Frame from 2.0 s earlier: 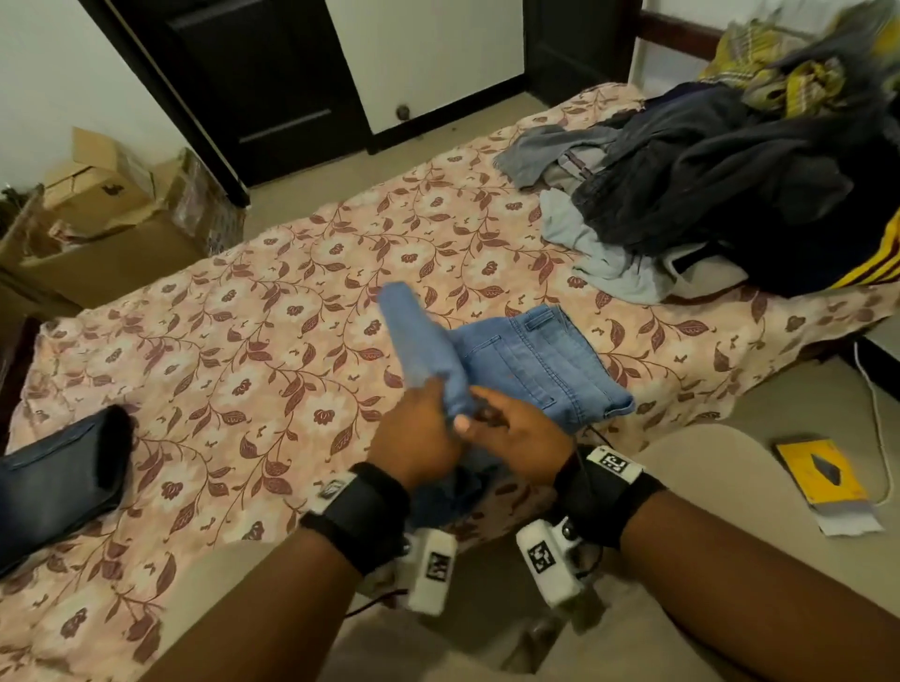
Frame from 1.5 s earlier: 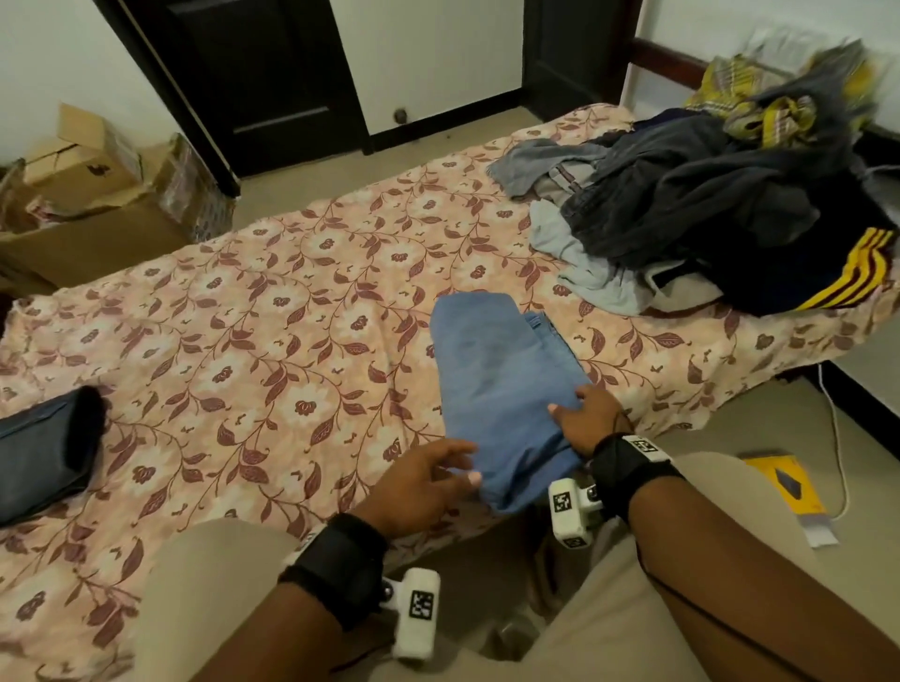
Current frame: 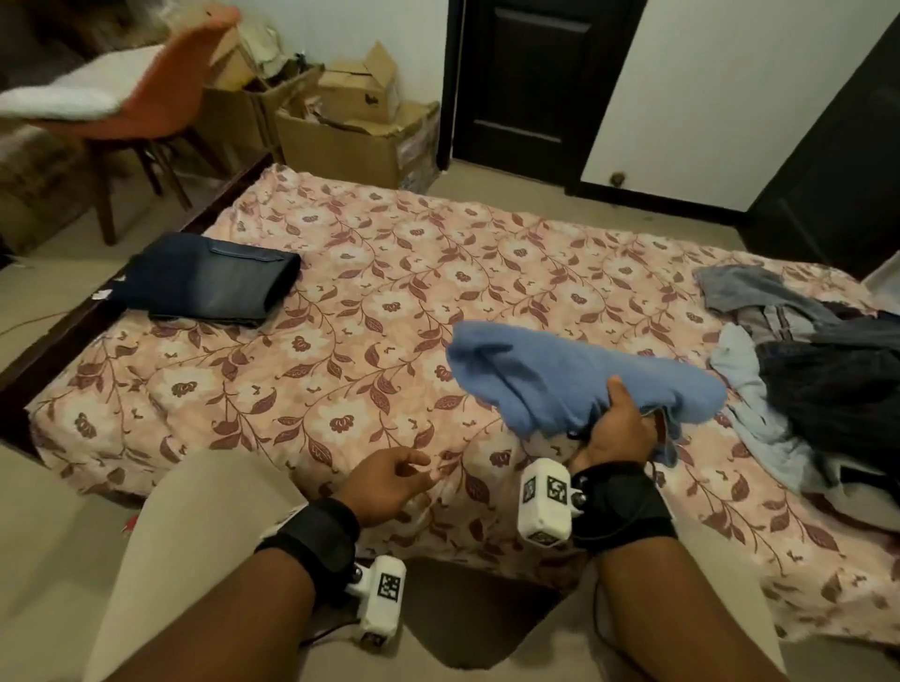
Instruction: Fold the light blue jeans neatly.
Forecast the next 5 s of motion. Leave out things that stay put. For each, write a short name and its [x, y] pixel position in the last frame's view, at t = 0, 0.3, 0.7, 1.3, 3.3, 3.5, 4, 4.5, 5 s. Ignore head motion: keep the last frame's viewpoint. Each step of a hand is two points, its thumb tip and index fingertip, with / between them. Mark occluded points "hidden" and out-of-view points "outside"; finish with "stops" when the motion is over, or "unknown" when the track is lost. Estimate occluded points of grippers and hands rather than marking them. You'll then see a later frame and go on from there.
light blue jeans: [577, 382] [486, 422] [469, 428] [488, 428] stops
left hand: [436, 472]/[432, 460] [388, 466]/[387, 469] [402, 457]/[389, 452] [384, 423]/[393, 433] [385, 395]/[396, 414] [386, 396]/[391, 401] [401, 385]/[409, 387] [461, 375]/[457, 357] [453, 391]/[415, 372]
right hand: [608, 377]/[619, 381] [465, 454]/[470, 459] [509, 398]/[531, 434] [572, 489]/[586, 499] [581, 452]/[586, 472] [591, 439]/[594, 457] [577, 404]/[576, 414] [521, 397]/[553, 363] [518, 424]/[565, 397]

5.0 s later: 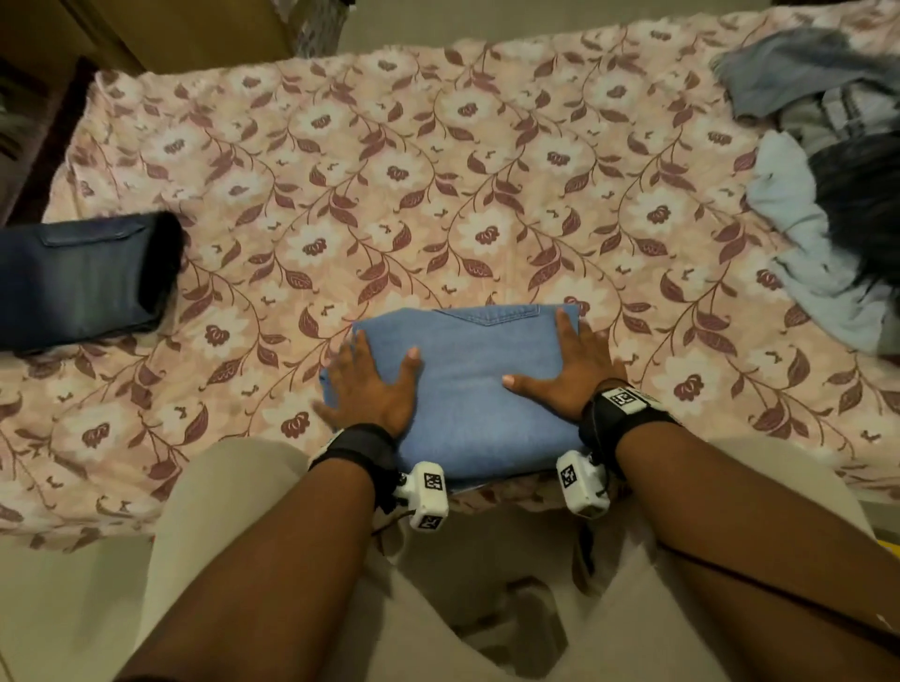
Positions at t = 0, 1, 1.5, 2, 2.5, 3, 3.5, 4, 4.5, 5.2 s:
light blue jeans: [464, 391] [468, 404] [478, 398] [481, 402] [478, 401] [481, 394] [481, 391] [480, 394] [473, 394] [473, 394]
left hand: [415, 353]/[365, 334] [366, 446]/[363, 446] [367, 480]/[369, 483] [364, 480]/[373, 486] [342, 347]/[347, 350] [348, 323]/[361, 349] [359, 315]/[361, 337] [344, 310]/[348, 334] [462, 371]/[419, 323] [504, 468]/[502, 410]
right hand: [506, 377]/[562, 313] [569, 439]/[585, 425] [611, 437]/[627, 425] [629, 434]/[638, 435] [591, 325]/[604, 345] [576, 310]/[591, 335] [581, 304]/[582, 321] [584, 303]/[588, 305] [485, 363]/[515, 310] [479, 440]/[494, 376]

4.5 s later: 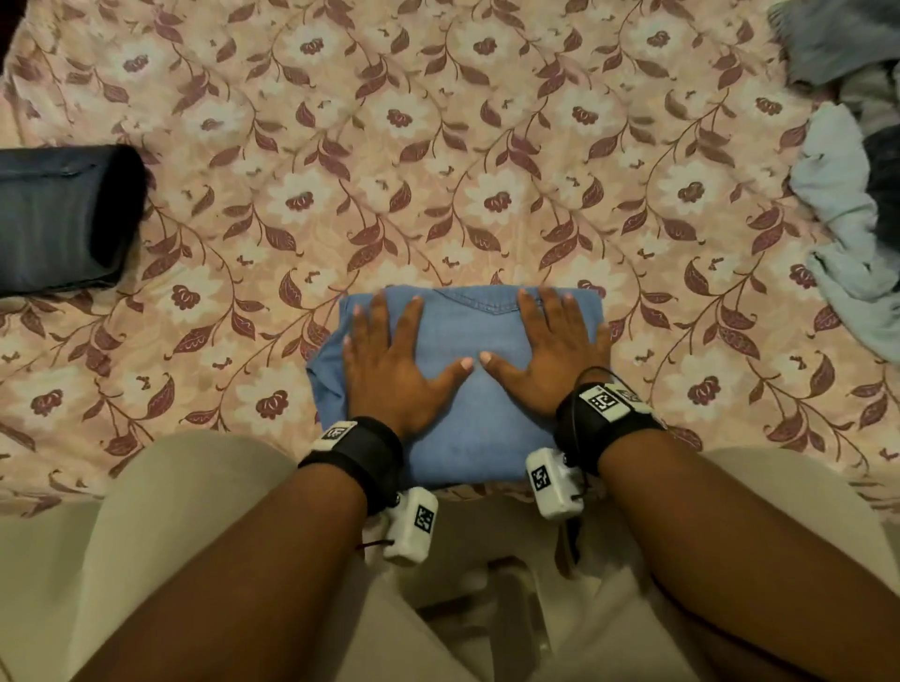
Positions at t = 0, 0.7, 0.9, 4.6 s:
left hand: [461, 359]/[415, 300] [501, 470]/[503, 407] [489, 490]/[467, 423] unknown
right hand: [487, 351]/[525, 291] [475, 438]/[497, 368] [523, 436]/[582, 362] unknown

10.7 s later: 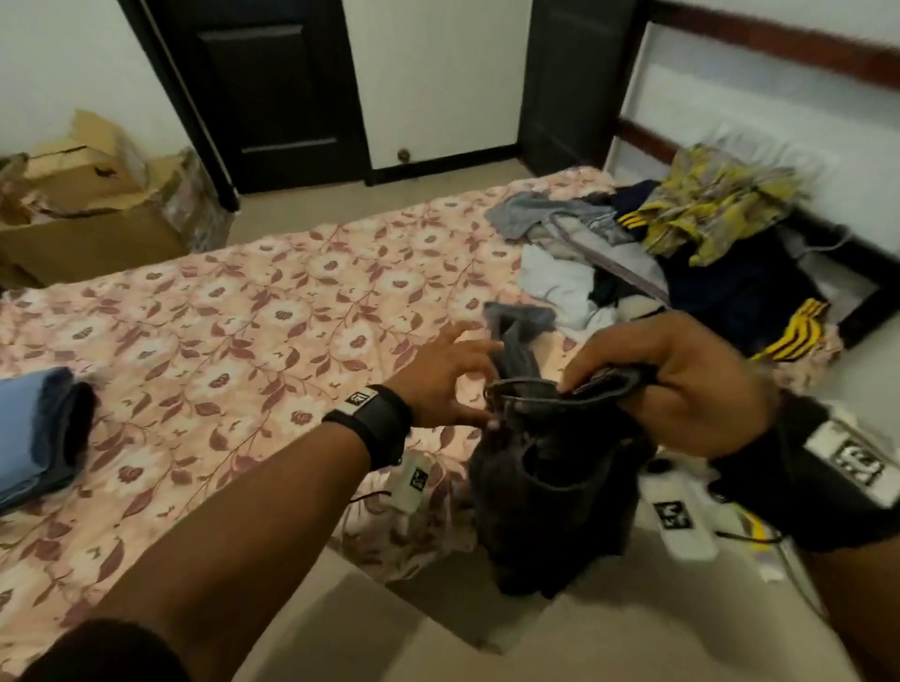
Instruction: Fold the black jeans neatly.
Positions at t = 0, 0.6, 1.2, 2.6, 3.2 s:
black jeans: [555, 471] [598, 375] outside [296, 250] [351, 149]
left hand: [491, 421]/[500, 379] [434, 324]/[444, 265] unknown
right hand: [605, 392]/[565, 389] [870, 198]/[874, 190] unknown

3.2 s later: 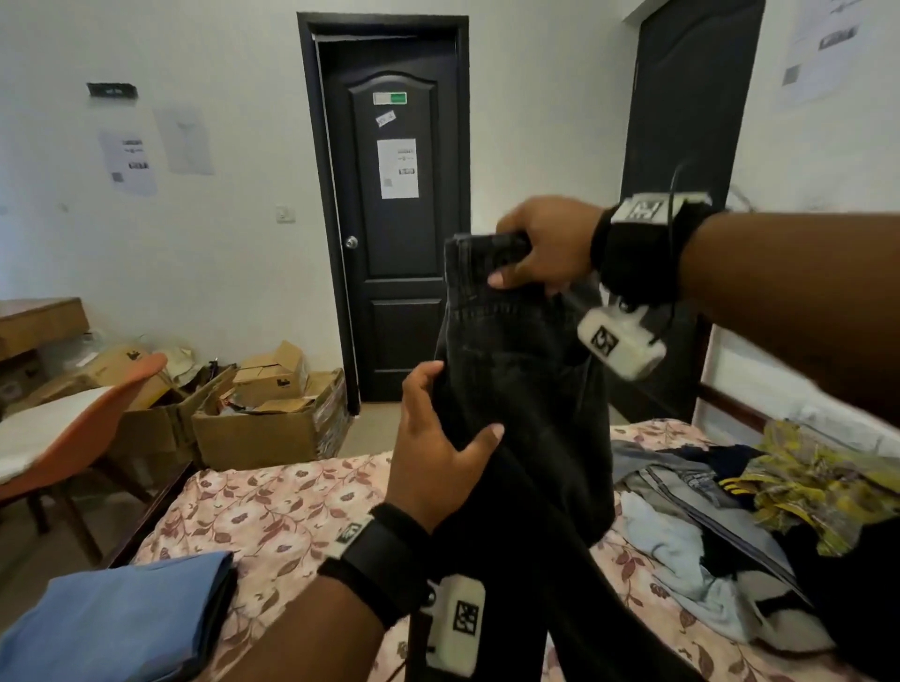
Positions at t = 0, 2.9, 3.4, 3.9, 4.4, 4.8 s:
black jeans: [527, 443] hidden [458, 679] outside outside [487, 674]

